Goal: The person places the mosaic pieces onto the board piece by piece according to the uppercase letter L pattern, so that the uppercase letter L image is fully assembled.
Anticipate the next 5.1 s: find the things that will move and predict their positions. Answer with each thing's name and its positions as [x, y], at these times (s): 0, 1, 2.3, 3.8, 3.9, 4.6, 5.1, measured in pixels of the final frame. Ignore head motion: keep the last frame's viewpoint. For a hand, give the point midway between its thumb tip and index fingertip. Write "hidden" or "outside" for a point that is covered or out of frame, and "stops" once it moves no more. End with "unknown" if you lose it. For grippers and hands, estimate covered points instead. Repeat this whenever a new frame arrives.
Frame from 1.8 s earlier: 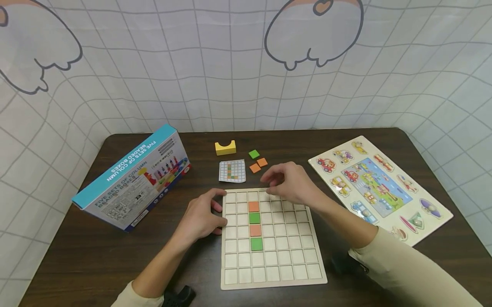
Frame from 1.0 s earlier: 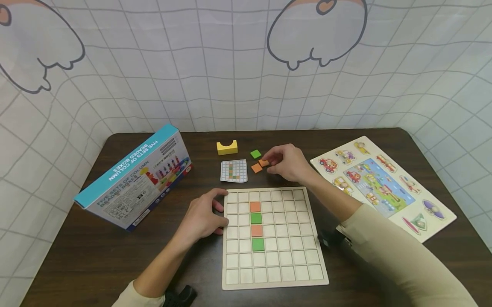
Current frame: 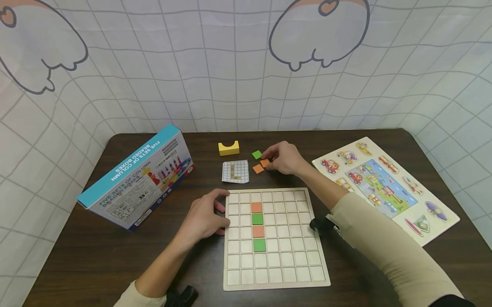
orange square mosaic tile: [265, 163] [268, 162] [273, 170] [272, 188] [272, 188] [270, 204] [269, 212]
right hand: [263, 163] [266, 163] [270, 170] [270, 189] [270, 190] [268, 204] [266, 213]

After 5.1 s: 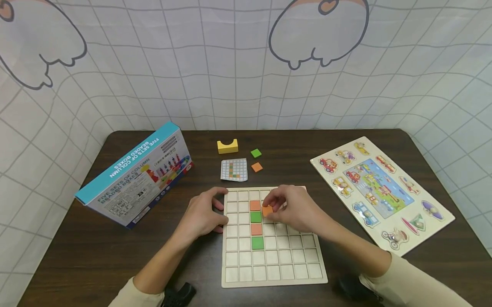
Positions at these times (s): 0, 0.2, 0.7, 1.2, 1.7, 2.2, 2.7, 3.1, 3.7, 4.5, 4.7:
orange square mosaic tile: [268, 211] [267, 215] [263, 230] [260, 245] [259, 255] stops
right hand: [265, 211] [264, 216] [261, 230] [258, 244] [257, 253] [257, 254] [257, 254] [257, 249] [260, 224] [260, 178] [260, 167]

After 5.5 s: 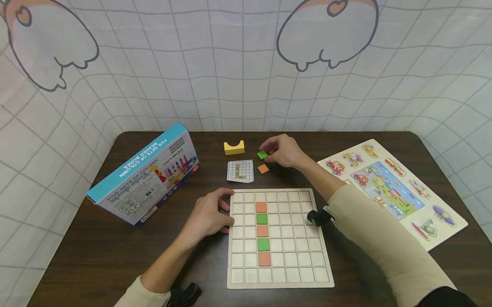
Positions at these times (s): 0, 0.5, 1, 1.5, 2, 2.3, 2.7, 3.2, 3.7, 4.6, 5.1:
green square mosaic tile: [262, 154] [262, 155] [262, 155] [265, 153] [270, 153] [271, 153] [272, 154] [273, 158] [274, 164] [277, 182] [278, 194]
right hand: [262, 155] [259, 156] [260, 157] [262, 155] [266, 154] [267, 154] [268, 155] [270, 159] [270, 165] [273, 184] [274, 195]

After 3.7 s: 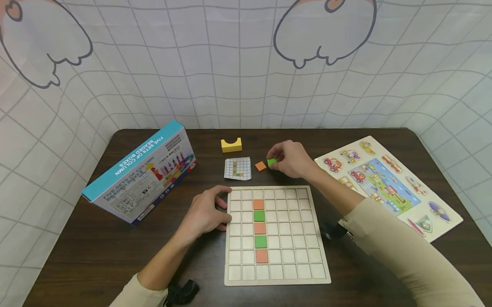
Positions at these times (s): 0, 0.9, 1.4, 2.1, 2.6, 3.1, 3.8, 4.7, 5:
green square mosaic tile: [271, 162] [274, 180] [275, 192] [275, 208] [276, 220] [276, 231] [275, 249] [275, 255] [275, 255]
right hand: [268, 163] [270, 181] [271, 192] [271, 208] [273, 221] [272, 232] [271, 246] [272, 253] [272, 253]

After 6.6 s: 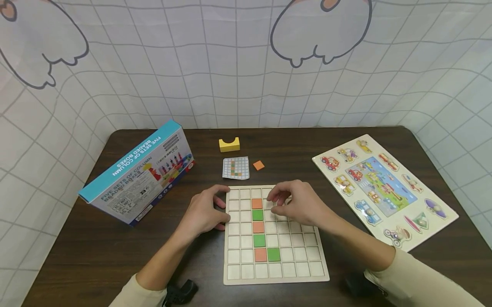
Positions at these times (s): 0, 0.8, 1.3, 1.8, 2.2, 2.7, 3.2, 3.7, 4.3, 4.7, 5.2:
orange square mosaic tile: [259, 165] [259, 165] [259, 165] [259, 166] [259, 167] [259, 167] [262, 164] [268, 165] [271, 169] [273, 175] [273, 187]
right hand: [270, 204] [264, 171] [259, 165] [256, 166] [256, 167] [256, 167] [259, 165] [264, 166] [267, 169] [269, 176] [269, 188]

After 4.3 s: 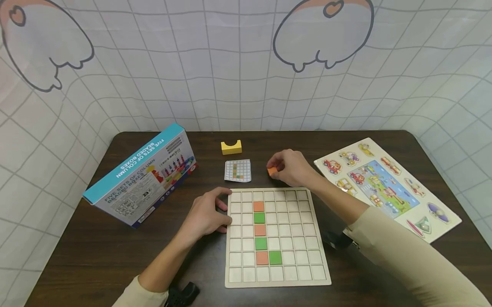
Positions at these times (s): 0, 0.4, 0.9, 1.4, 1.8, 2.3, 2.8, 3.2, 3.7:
orange square mosaic tile: [273, 171] [274, 178] [274, 189] [276, 202] [279, 213] [283, 226] [286, 241] [288, 250] [289, 256]
right hand: [269, 172] [270, 178] [271, 190] [273, 203] [276, 213] [280, 226] [283, 239] [284, 249] [285, 253]

